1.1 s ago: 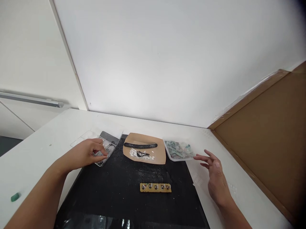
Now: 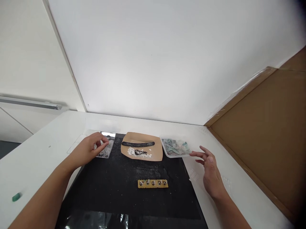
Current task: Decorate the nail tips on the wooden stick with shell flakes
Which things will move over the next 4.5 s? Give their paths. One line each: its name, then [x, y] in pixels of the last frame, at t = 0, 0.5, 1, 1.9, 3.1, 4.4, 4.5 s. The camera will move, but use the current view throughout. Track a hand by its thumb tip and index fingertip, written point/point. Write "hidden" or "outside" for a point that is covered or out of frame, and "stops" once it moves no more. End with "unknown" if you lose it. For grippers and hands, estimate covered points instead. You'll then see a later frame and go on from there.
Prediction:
small clear nail tip: [108, 142] [114, 139] [143, 142] [154, 159] [155, 164] [158, 168] [159, 168]
left hand: [109, 143]/[108, 145] [115, 139]/[113, 140] [142, 143]/[140, 142] [155, 158]/[153, 163] [154, 164]/[155, 169] [155, 169]/[158, 167] [155, 169]/[158, 167]
right hand: [210, 156]/[199, 146] [203, 157]/[199, 148] [196, 161]/[190, 155] [155, 159]/[155, 158] [156, 167]/[156, 159] [161, 165]/[160, 167] [161, 165]/[160, 168]

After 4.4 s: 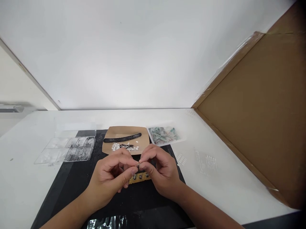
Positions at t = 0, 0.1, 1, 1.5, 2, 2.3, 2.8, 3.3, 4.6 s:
small clear nail tip: [138, 166] [138, 166] [137, 164] [138, 165] [136, 164] [137, 165] [138, 168] [137, 168] [134, 154]
left hand: [135, 168]/[138, 164] [134, 168]/[138, 165] [132, 166]/[137, 165] [133, 168]/[138, 165] [132, 166]/[137, 162] [132, 167]/[139, 164] [133, 170]/[142, 165] [133, 170]/[139, 166] [132, 159]/[135, 152]
right hand: [140, 163]/[140, 165] [141, 163]/[140, 165] [137, 162]/[134, 165] [135, 164]/[134, 168] [136, 172]/[130, 164] [136, 171]/[132, 167] [136, 172]/[135, 172] [138, 168]/[134, 172] [160, 154]/[160, 154]

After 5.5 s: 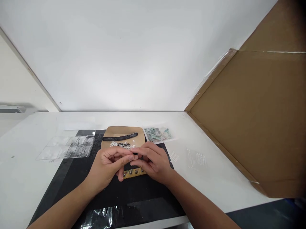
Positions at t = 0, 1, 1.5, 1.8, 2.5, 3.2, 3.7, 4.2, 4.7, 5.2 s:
black curved nail file: [120, 138] [120, 138] [122, 142] [121, 142] [128, 141] [132, 147] stops
small clear nail tip: [133, 155] [148, 138] [143, 142] [137, 147] [141, 142] [139, 144] [140, 145] [137, 147] [138, 140] [138, 141]
left hand: [132, 155]/[132, 155] [121, 150]/[122, 150] [119, 145]/[121, 139] [118, 145]/[117, 143] [120, 147]/[118, 149] [130, 151]/[133, 149] [131, 153]/[134, 148] [132, 154]/[135, 151] [128, 152]/[135, 147] [129, 152]/[135, 146]
right hand: [131, 164]/[130, 150] [149, 137]/[149, 139] [145, 140]/[148, 145] [138, 146]/[142, 150] [143, 141]/[143, 145] [142, 142]/[143, 148] [143, 142]/[144, 146] [140, 144]/[143, 148] [139, 140]/[142, 144] [138, 140]/[141, 145]

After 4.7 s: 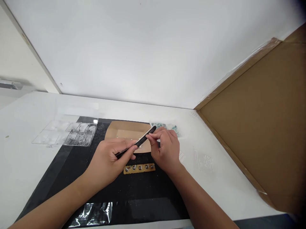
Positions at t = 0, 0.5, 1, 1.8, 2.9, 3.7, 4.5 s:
black curved nail file: [137, 144] [138, 144] [137, 144] [135, 143] [137, 143] [135, 144] [135, 136]
small clear nail tip: [146, 135] [146, 135] [142, 140] [145, 134] [146, 134] [140, 142] [152, 137]
left hand: [135, 147]/[143, 143] [136, 147]/[143, 141] [135, 146]/[143, 142] [135, 145]/[141, 143] [135, 146]/[142, 144] [135, 146]/[143, 142] [135, 140]/[134, 130]
right hand: [148, 134]/[151, 139] [147, 135]/[150, 140] [145, 136]/[148, 142] [146, 136]/[149, 143] [146, 135]/[149, 143] [145, 137]/[148, 145] [153, 136]/[156, 142]

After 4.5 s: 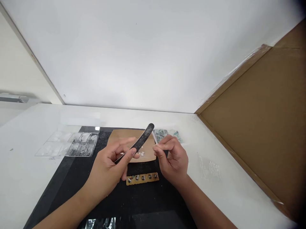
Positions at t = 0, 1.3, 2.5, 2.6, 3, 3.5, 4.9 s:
black curved nail file: [137, 146] [144, 153] [140, 157] [139, 157] [138, 157] [138, 155] [138, 152]
small clear nail tip: [154, 146] [151, 150] [151, 148] [149, 149] [147, 148] [146, 149] [149, 146]
left hand: [136, 150]/[136, 139] [142, 161]/[145, 161] [138, 161]/[150, 152] [137, 161]/[149, 152] [137, 160]/[149, 152] [138, 159]/[147, 151] [139, 156]/[144, 146]

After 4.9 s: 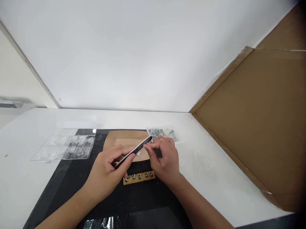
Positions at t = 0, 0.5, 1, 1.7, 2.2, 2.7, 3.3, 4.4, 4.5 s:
black curved nail file: [133, 152] [125, 145] [121, 147] [124, 150] [125, 150] [124, 150] [121, 153] stops
small clear nail tip: [144, 145] [141, 151] [139, 158] [139, 161] [140, 164] [136, 162] [124, 145] [121, 145] [122, 145]
left hand: [134, 156]/[139, 146] [124, 148]/[130, 139] [125, 148]/[128, 143] [136, 160]/[140, 159] [138, 163]/[136, 159] [139, 163]/[132, 155] [125, 146]/[122, 148] [119, 145]/[118, 146] [119, 145]/[118, 146]
right hand: [147, 144]/[150, 150] [143, 148]/[148, 152] [140, 154]/[148, 158] [141, 160]/[147, 167] [139, 161]/[145, 166] [136, 165]/[139, 162] [130, 177]/[134, 170] [122, 185]/[127, 178] [122, 185]/[127, 178]

